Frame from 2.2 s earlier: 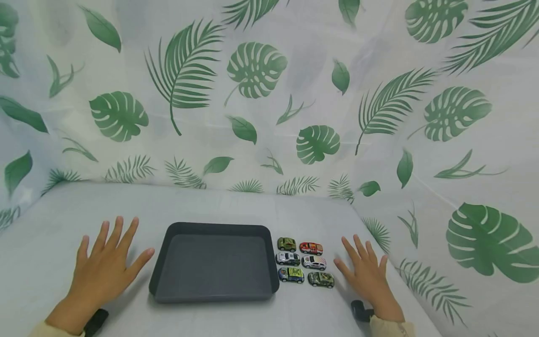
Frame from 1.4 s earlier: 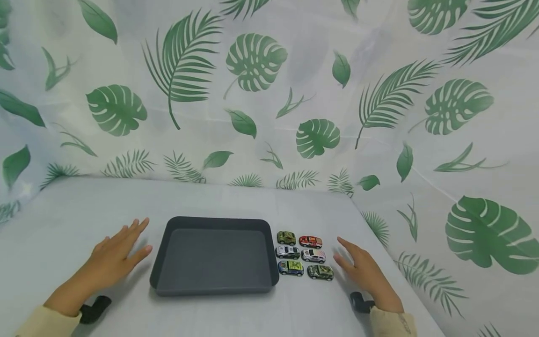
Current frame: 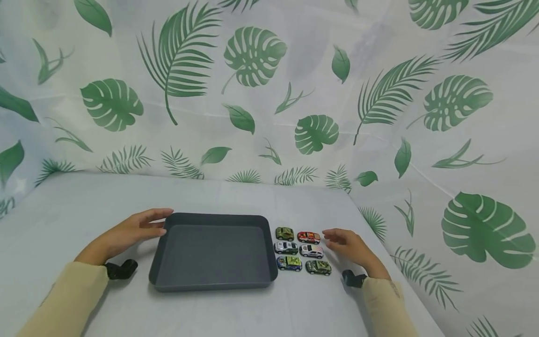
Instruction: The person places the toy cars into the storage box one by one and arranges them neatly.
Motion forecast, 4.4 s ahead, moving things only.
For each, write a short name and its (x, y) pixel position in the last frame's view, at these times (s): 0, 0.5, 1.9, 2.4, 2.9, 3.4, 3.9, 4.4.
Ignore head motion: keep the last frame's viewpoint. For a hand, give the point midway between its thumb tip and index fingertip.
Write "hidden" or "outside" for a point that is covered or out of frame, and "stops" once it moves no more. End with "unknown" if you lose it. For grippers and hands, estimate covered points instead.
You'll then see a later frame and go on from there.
red and orange toy car: (309, 237) (309, 237) (308, 237) (309, 237) (309, 233) (305, 229) (300, 228) (293, 229)
right hand: (332, 239) (329, 236) (319, 238) (319, 237) (319, 233) (316, 230) (310, 229) (304, 229)

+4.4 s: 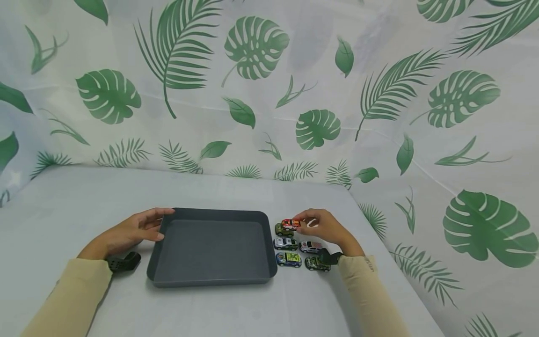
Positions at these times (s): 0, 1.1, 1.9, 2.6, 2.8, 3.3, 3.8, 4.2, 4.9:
red and orange toy car: (293, 225) (276, 223) (265, 219) (253, 219) (250, 219) (243, 221) (237, 222) (231, 223) (221, 226)
right hand: (304, 225) (288, 223) (276, 220) (265, 219) (263, 220) (256, 221) (249, 223) (245, 224) (234, 226)

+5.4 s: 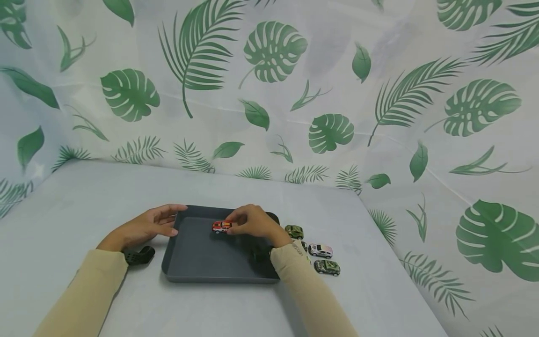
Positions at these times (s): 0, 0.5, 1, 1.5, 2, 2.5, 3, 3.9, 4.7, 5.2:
red and orange toy car: (223, 227) (216, 227) (209, 226) (203, 227) (198, 227) (193, 230) stops
right hand: (237, 227) (228, 228) (223, 227) (216, 226) (210, 227) (205, 228) (206, 228) (217, 227) (229, 225) (238, 221)

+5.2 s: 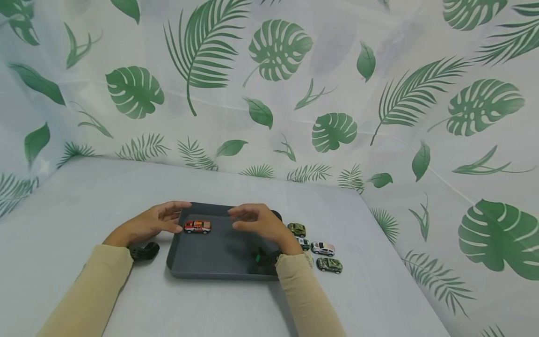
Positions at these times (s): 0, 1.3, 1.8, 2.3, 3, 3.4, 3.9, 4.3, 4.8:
right hand: (241, 218) (267, 222) (275, 225) (284, 227) (296, 230) (303, 233) (313, 235) (318, 235) (323, 237)

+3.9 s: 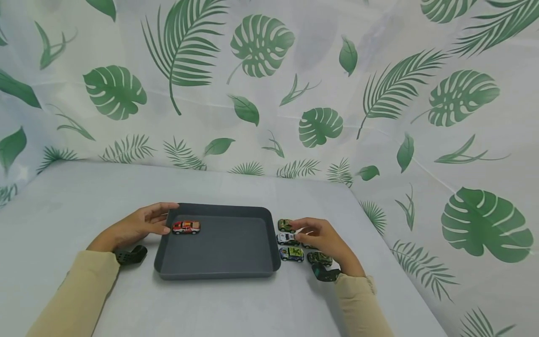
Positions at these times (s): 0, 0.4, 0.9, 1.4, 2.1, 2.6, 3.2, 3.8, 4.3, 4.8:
white and pink toy car: (313, 242) (313, 242) (313, 242) (313, 242) (313, 242) (313, 243) (313, 242) (313, 237) (309, 235) (302, 232)
right hand: (302, 230) (308, 230) (313, 231) (318, 234) (320, 239) (321, 242) (321, 243) (320, 238) (317, 236) (310, 233)

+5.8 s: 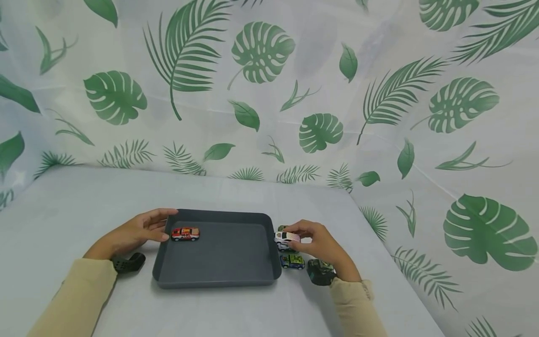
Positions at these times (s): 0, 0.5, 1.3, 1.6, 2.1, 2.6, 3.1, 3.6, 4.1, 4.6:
white and pink toy car: (287, 238) (280, 238) (266, 240) (260, 240) (249, 242) (239, 247) (227, 248) (216, 250) (208, 251) (203, 251)
right hand: (295, 238) (288, 238) (275, 239) (269, 240) (259, 242) (248, 247) (237, 248) (226, 250) (218, 250) (213, 250)

